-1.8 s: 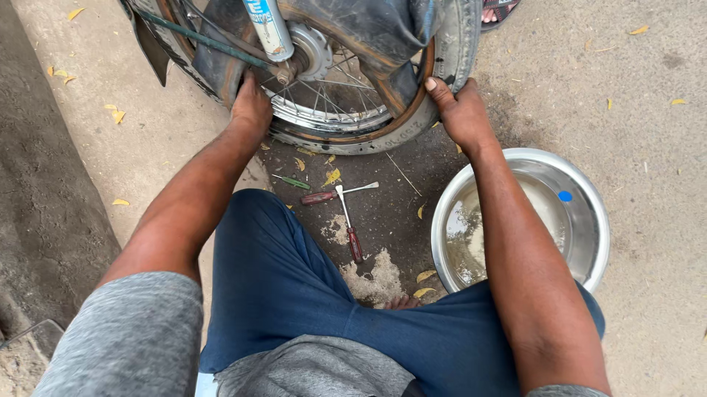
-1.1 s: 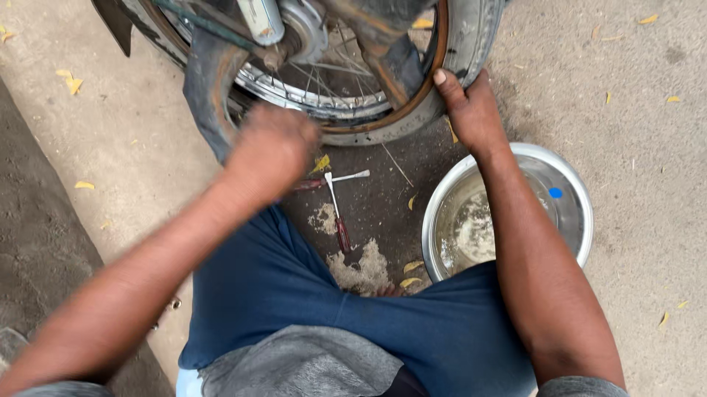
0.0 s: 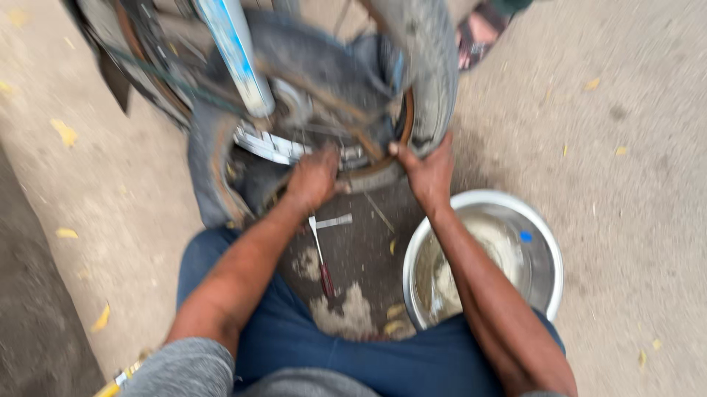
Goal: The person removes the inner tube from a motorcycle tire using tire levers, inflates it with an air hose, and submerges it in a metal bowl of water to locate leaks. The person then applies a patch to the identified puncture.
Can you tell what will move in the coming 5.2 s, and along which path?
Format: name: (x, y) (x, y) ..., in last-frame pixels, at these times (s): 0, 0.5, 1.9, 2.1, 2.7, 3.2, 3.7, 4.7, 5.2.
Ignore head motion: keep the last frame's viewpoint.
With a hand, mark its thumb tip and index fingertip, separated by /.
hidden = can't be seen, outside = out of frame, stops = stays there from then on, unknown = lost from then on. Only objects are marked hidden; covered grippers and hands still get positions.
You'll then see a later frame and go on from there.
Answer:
black inner tube with blue stripe: (212, 165) (212, 165) (205, 140) (209, 139) (217, 148) (223, 139) (216, 153) (231, 143) (239, 145)
left hand: (344, 192)/(334, 149) (380, 131)/(375, 137) (330, 151)/(342, 151) (323, 155)/(338, 149) (328, 158)/(336, 154) (326, 160)/(336, 159) (325, 161)/(334, 156) (330, 159)/(348, 162) (303, 166)/(283, 159)
right hand: (392, 148)/(437, 125) (417, 127)/(439, 117) (317, 179)/(314, 167) (318, 159)/(318, 139) (329, 163)/(328, 144) (327, 159)/(326, 137) (321, 168)/(321, 149) (325, 178)/(329, 162) (367, 178)/(388, 172)

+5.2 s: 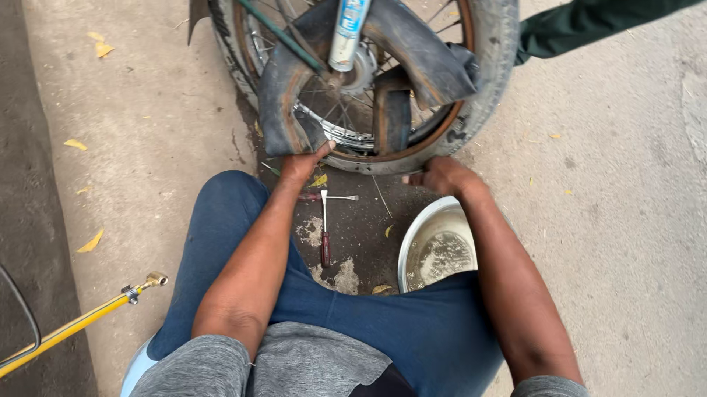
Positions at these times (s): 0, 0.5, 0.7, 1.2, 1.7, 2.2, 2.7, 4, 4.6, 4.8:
black inner tube with blue stripe: (282, 110) (219, 223) (133, 224) (196, 204) (201, 181) (116, 199) (94, 244) (172, 309) (308, 188) (299, 199)
green-handled valve tool: hidden hidden hidden hidden hidden hidden hidden hidden (429, 178) (440, 187)
left hand: (330, 147)/(307, 135) (199, 194)/(226, 185) (72, 161)/(94, 165) (99, 125)/(117, 140) (162, 170)/(187, 171) outside/(31, 125) outside/(68, 177) (126, 308)/(161, 249) (363, 227)/(380, 226) (359, 229)/(388, 234)
right hand: (401, 173)/(413, 172) (451, 118)/(457, 139) (445, 144)/(452, 168) (344, 174)/(337, 167) (332, 187)/(331, 178) (300, 186)/(307, 181) (311, 173)/(318, 166) (339, 201)/(341, 197) (404, 176)/(393, 172) (417, 189)/(409, 187)

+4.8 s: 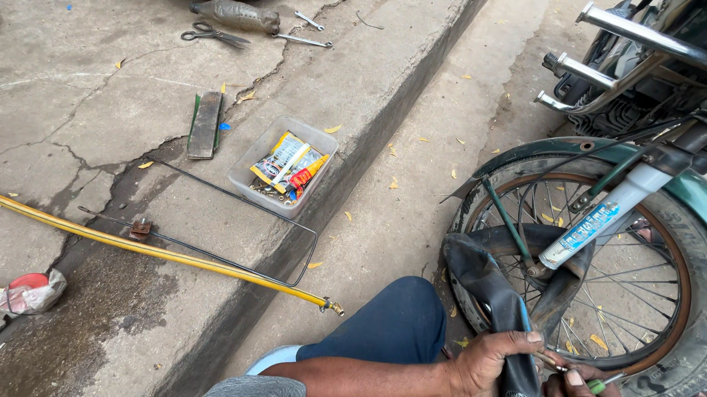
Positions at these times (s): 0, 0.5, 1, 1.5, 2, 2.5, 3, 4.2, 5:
black inner tube with blue stripe: (497, 298) (504, 324) (498, 333) (508, 323) (507, 324) (509, 325) (512, 329) (508, 331) (502, 330)
green-handled valve tool: (599, 385) (588, 394) outside (572, 377) (568, 379) (560, 376) (575, 377) (576, 378) (563, 374)
left hand: (533, 339)/(554, 359) (531, 343)/(541, 356) (504, 298)/(525, 335) (506, 292)/(533, 329) (504, 296)/(533, 336) (507, 296)/(530, 333) (509, 296)/(537, 334) (504, 299)/(533, 334) (499, 298)/(524, 332)
right hand: (572, 373)/(564, 368) (563, 383)/(563, 376) outside/(600, 382) (569, 387)/(574, 371) (569, 391)/(569, 373) (568, 393)/(570, 378) (593, 392)/(593, 388) outside/(612, 394) (599, 389)/(590, 396)

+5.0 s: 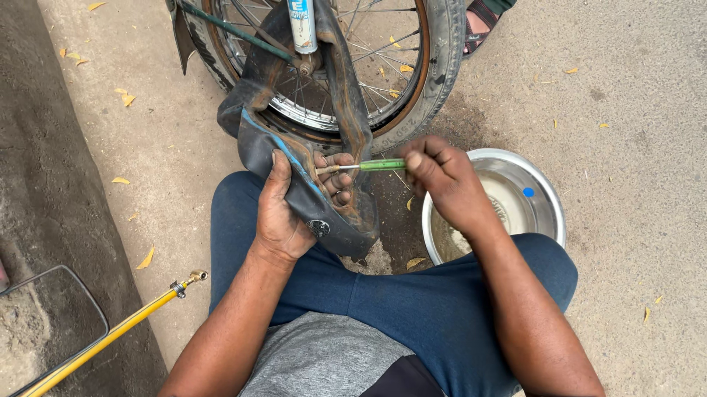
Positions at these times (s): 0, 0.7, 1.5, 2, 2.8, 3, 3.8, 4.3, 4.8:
black inner tube with blue stripe: (296, 182) (297, 181) (287, 181) (247, 179) (215, 250) (215, 250) (234, 270) (244, 176) (279, 179)
green-handled valve tool: (376, 165) (378, 178) (365, 201) (363, 191) hidden hidden hidden outside outside
yellow air hose with brass nozzle: (110, 336) (110, 336) (110, 336) (110, 336) outside outside (280, 345) (259, 338) (269, 327)
left hand: (273, 151)/(323, 160) (277, 152)/(332, 166) (282, 155)/(319, 174) (250, 165)/(284, 174) (137, 305)/(139, 302) (139, 331)/(127, 322) (201, 251)/(216, 300) (238, 190)/(263, 165) (323, 222)/(319, 221)
right hand: (404, 155)/(405, 163) (375, 189)/(383, 174) (353, 206)/(354, 187) (371, 199)/(369, 184) (265, 205)/(254, 182) (317, 247)/(306, 227) (435, 223)/(391, 242) (326, 217)/(307, 243) (366, 196)/(328, 217)

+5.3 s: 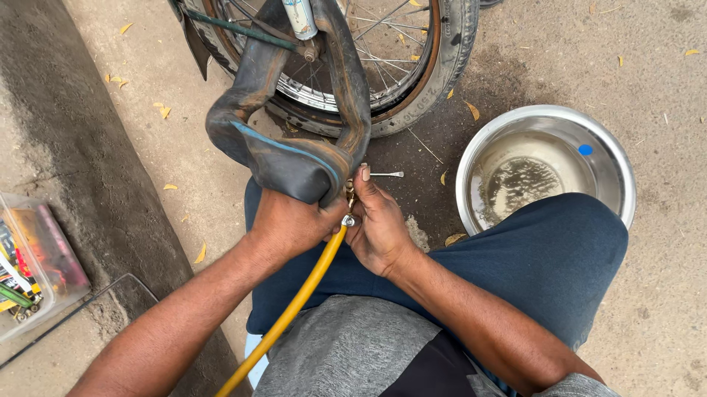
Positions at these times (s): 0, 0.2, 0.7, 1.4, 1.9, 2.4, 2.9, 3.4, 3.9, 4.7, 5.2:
black inner tube with blue stripe: (289, 165) (286, 168) (266, 166) (302, 266) (360, 258) (376, 263) (365, 254) (365, 266) (361, 238) (403, 194) (388, 194)
yellow air hose with brass nozzle: (293, 307) (309, 303) (308, 308) (244, 336) stops
left hand: (342, 197)/(332, 196) (344, 202)/(336, 201) (335, 204)/(329, 202) (224, 195)/(194, 162) (267, 30)/(257, 10) (272, 13)/(262, 8) outside (255, 17)/outside outside (257, 94)/(219, 79) (244, 115)/(222, 108)
right hand: (369, 169)/(331, 189) (366, 172)/(330, 187) (344, 174)/(328, 198) (347, 223)/(356, 203) (460, 63)/outside (461, 93)/(482, 44) (470, 53)/outside (428, 104)/(470, 50) (424, 42)/outside (474, 94)/(486, 32) (376, 19)/outside

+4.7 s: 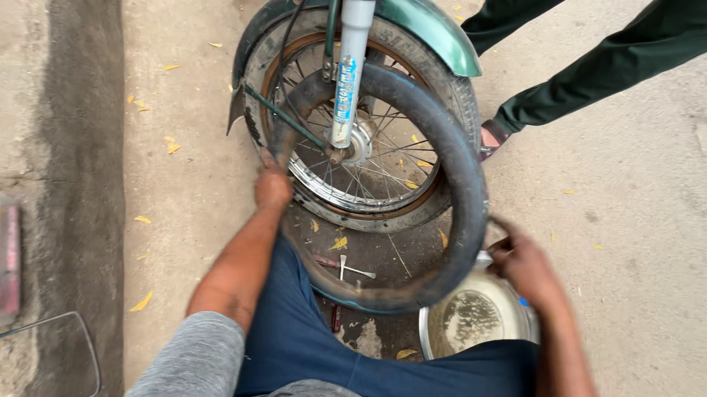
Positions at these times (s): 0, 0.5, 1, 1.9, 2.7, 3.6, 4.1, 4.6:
black inner tube with blue stripe: (381, 300) (373, 299) (403, 266) (401, 267) (382, 290) (418, 340) (459, 346) (453, 342)
yellow air hose with brass nozzle: outside outside outside outside outside outside outside (262, 391)
left hand: (283, 171)/(257, 148) (263, 182)/(246, 170) (235, 211)/(227, 192) outside/(109, 388) (81, 395)/(109, 353) outside/(91, 376) outside/(258, 391) (396, 316)/(397, 297)
right hand: (478, 248)/(495, 205) (415, 166)/(437, 118) (422, 248)/(425, 246) (398, 272)/(399, 266) (440, 317)/(443, 288) (426, 362)/(421, 301) (470, 369)/(449, 302) (417, 354)/(415, 317)

